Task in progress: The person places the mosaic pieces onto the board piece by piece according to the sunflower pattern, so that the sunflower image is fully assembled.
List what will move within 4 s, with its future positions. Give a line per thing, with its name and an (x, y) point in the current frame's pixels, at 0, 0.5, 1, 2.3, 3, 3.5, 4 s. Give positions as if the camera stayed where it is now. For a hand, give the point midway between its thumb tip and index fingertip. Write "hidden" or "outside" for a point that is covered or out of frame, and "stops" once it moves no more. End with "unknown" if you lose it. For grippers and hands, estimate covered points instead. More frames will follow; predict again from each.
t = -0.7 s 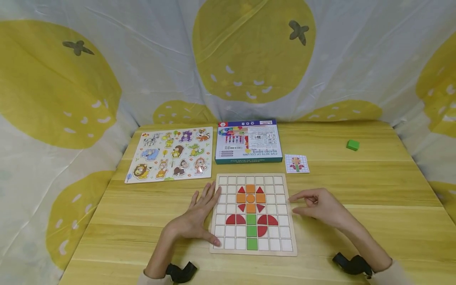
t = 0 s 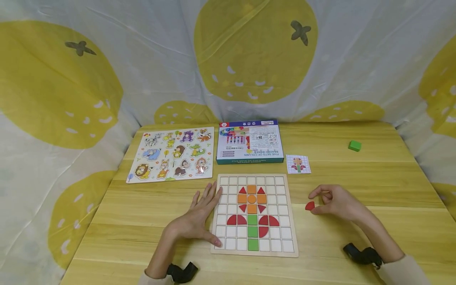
red quarter-circle mosaic piece: (310, 206) (307, 203) (306, 203) (300, 201) (240, 231) (242, 233) hidden
right hand: (306, 207) (305, 202) (300, 204) (296, 204) (237, 234) (238, 236) unknown

